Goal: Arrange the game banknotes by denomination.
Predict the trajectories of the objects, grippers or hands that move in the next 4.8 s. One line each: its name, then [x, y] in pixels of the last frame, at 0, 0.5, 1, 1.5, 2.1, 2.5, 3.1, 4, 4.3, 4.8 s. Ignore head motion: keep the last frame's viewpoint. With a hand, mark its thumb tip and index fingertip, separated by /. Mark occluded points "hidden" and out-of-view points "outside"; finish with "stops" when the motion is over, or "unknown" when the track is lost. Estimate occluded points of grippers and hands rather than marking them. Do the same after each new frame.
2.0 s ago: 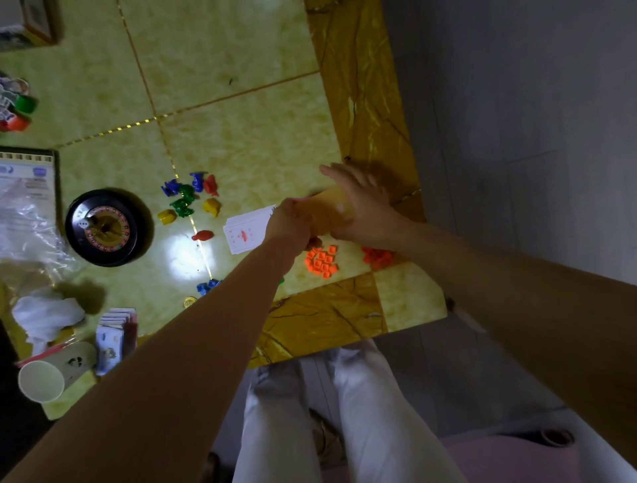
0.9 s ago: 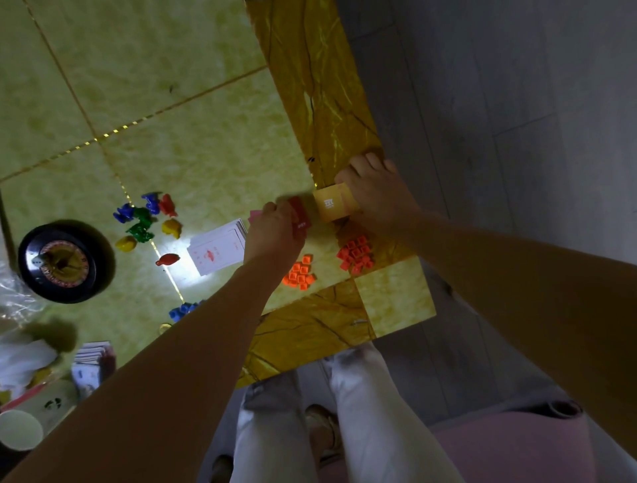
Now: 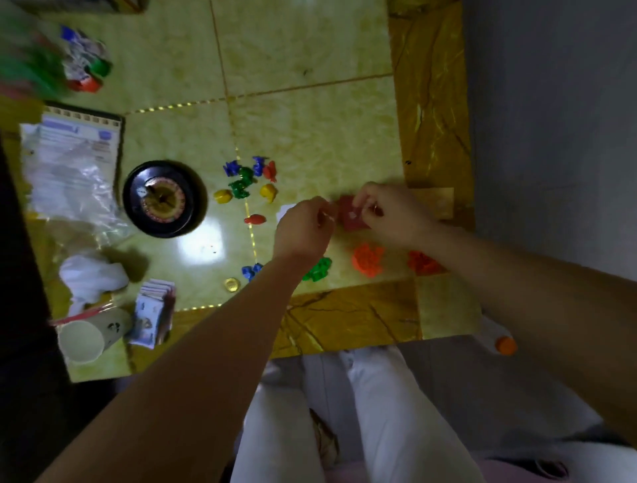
multicolored banknote stack: [152, 313] [152, 313] [153, 313] [161, 308] [167, 294] [170, 293] [176, 283] [190, 279] [177, 285] [176, 305]
left hand: [323, 217]/[332, 212] [160, 299]/[168, 298] [150, 335]/[139, 344] [169, 322]/[160, 329] [144, 335]/[167, 317] [149, 339]/[163, 324] [161, 316]/[157, 296] [170, 285]/[152, 279] [186, 307]/[182, 294] [177, 313]/[187, 304]
right hand: [364, 213]/[354, 207] [180, 282]/[182, 272] [145, 316]/[163, 274] [158, 310]/[162, 274] [156, 318]/[181, 279] [175, 308]/[178, 278] [188, 297]/[200, 259] [194, 296]/[205, 264] [172, 309]/[191, 268] [192, 329]/[204, 280]

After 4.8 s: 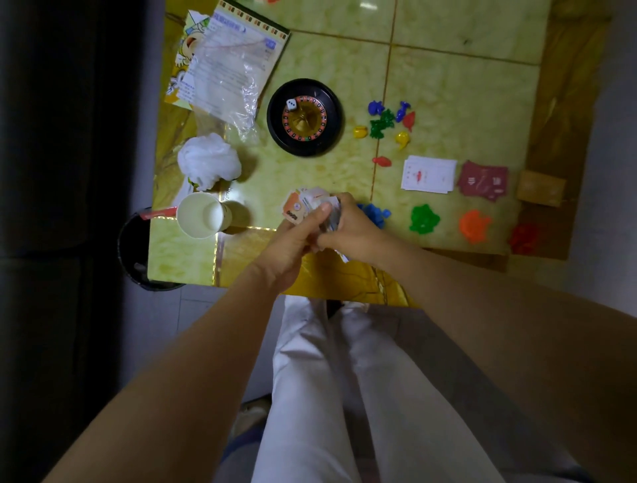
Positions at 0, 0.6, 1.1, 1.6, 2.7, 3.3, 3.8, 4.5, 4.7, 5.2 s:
multicolored banknote stack: [314, 211] [307, 223] [310, 229] [291, 238] [268, 235] [264, 235] [255, 234] [255, 234] [270, 237] [274, 235]
left hand: [333, 210]/[335, 208] [317, 219]/[327, 219] [324, 231]/[328, 227] [291, 236]/[303, 228] [270, 240]/[273, 229] [275, 243]/[277, 236] [280, 244]/[286, 234] [269, 242]/[275, 242] [287, 241]/[290, 244] [289, 239]/[295, 239]
right hand: [316, 241]/[328, 202] [304, 266]/[338, 184] [308, 273]/[323, 174] [300, 238]/[308, 225] [293, 232]/[291, 224] [299, 233]/[299, 223] [308, 242]/[300, 238] [319, 240]/[316, 235] [315, 246]/[313, 243] [317, 244]/[313, 240]

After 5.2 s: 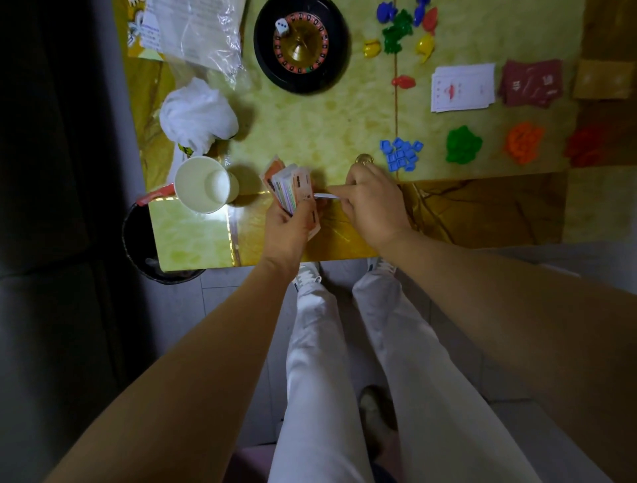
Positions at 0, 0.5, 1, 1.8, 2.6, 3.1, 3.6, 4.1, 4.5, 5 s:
multicolored banknote stack: [293, 194] [289, 187] [266, 198] [250, 222] [255, 214] [272, 216] [316, 208] [327, 205] [326, 200] [332, 197]
blue banknote stack: [329, 196] [340, 198] [332, 207] [301, 209] [296, 210] [288, 202] stops
left hand: [311, 196]/[318, 193] [304, 189]/[320, 185] [281, 199]/[292, 199] [263, 226]/[273, 225] [273, 216]/[280, 213] [290, 226]/[295, 219] [330, 217]/[334, 207] [351, 217]/[352, 206] [341, 206]/[340, 199] [341, 206]/[355, 171]
right hand: [343, 197]/[337, 194] [354, 200]/[355, 188] [349, 204]/[347, 199] [302, 224]/[306, 223] [309, 213]/[322, 195] [291, 190]/[294, 203] [338, 208]/[336, 198] [366, 204]/[362, 198] [376, 198]/[369, 190] [378, 195]/[371, 186]

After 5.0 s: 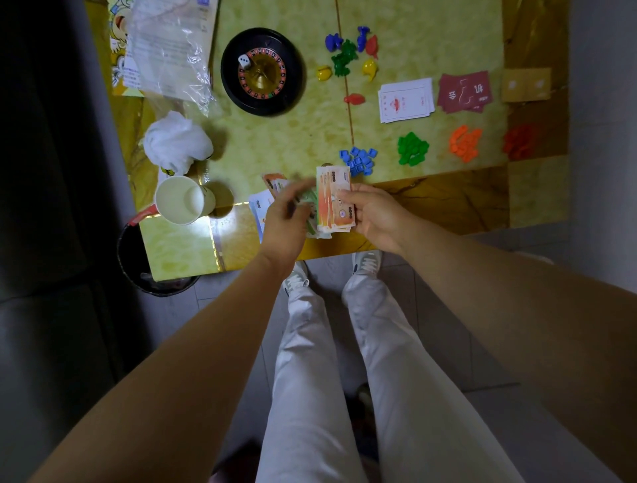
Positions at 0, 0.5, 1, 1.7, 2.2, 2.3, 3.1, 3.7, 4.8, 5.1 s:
multicolored banknote stack: [297, 202] [299, 202] [303, 198] [297, 193] [300, 195] [300, 195] [302, 198] [300, 197] [253, 234] [250, 233]
orange banknote stack: [335, 199] [336, 199] [339, 194] [337, 197] [340, 197] [340, 196] [340, 196] [338, 197] [320, 197] [305, 206]
left hand: [305, 209]/[314, 179] [322, 195]/[330, 204] [317, 192]/[336, 197] [309, 198]/[307, 177] [315, 195]/[321, 205] [318, 194]/[323, 200] [312, 190]/[327, 189] [320, 190]/[321, 190] [266, 236]/[270, 227] [262, 237]/[267, 228]
right hand: [338, 198]/[331, 191] [339, 197]/[332, 190] [341, 191]/[337, 186] [343, 195]/[338, 189] [342, 195]/[336, 188] [343, 194]/[337, 187] [341, 197]/[334, 184] [340, 199]/[334, 191] [323, 202]/[325, 195] [311, 210]/[312, 192]

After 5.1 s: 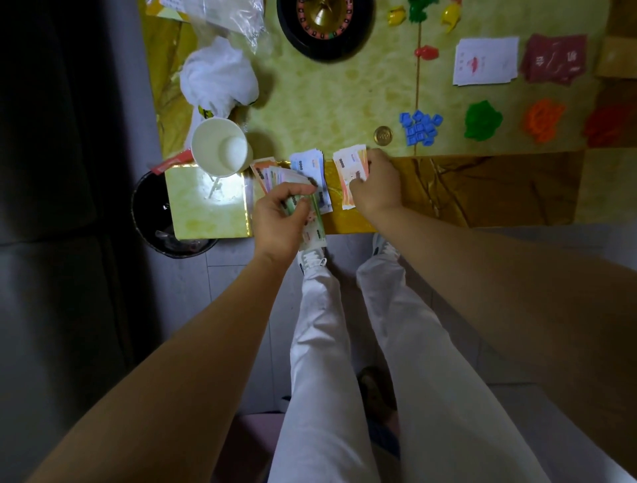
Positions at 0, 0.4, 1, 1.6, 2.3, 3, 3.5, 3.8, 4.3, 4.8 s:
multicolored banknote stack: [292, 196] [292, 198] [344, 179] [381, 163] [383, 154] [373, 146] [387, 149] [383, 145] [395, 145] [361, 156]
green banknote stack: hidden hidden hidden [410, 179] [416, 167] [417, 163] [418, 159] [420, 157] [431, 154] [430, 154]
left hand: [304, 202]/[312, 193] [304, 201]/[312, 191] [361, 194]/[313, 152] [384, 172]/[390, 156] [394, 168]/[386, 151] [393, 157]/[370, 139] [393, 151]/[417, 158] [419, 153]/[419, 159] [414, 146]/[417, 174] [378, 164]/[385, 157]
right hand: [358, 178]/[361, 159] [362, 179]/[373, 146] [363, 182]/[365, 177] [402, 172]/[405, 169] [415, 165]/[413, 159] [425, 161]/[409, 162] [426, 163]/[409, 154] [425, 166]/[410, 162] [423, 158]/[422, 147] [436, 163]/[434, 157]

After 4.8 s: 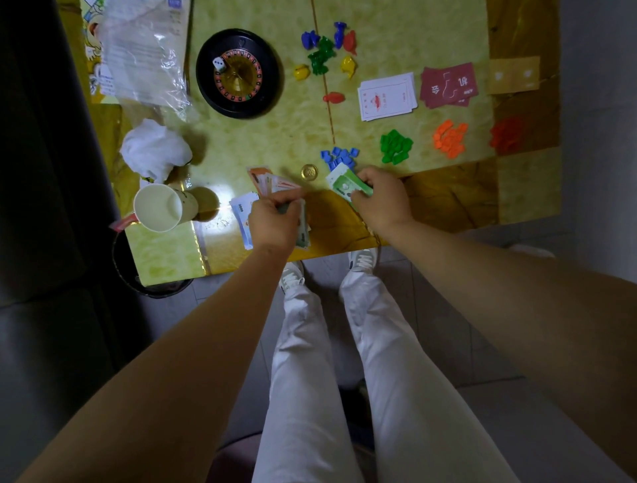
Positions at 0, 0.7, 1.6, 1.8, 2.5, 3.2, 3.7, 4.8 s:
multicolored banknote stack: [283, 196] [273, 209] [264, 213] [261, 212] [267, 212] [307, 200] [329, 195] [347, 192]
green banknote stack: [348, 184] [329, 194] [333, 198] [326, 196] [324, 201] hidden hidden hidden
left hand: [299, 201]/[306, 193] [285, 214]/[294, 202] [276, 219]/[278, 198] [275, 217]/[264, 188] [280, 218]/[274, 206] [312, 211]/[316, 194] [343, 211]/[339, 191] [354, 188]/[361, 195]
right hand: [353, 192]/[353, 186] [338, 203]/[340, 191] [337, 210]/[347, 186] [331, 212]/[342, 185] [329, 212]/[346, 186] [327, 209]/[331, 209] [354, 205]/[353, 200] [371, 199]/[369, 189]

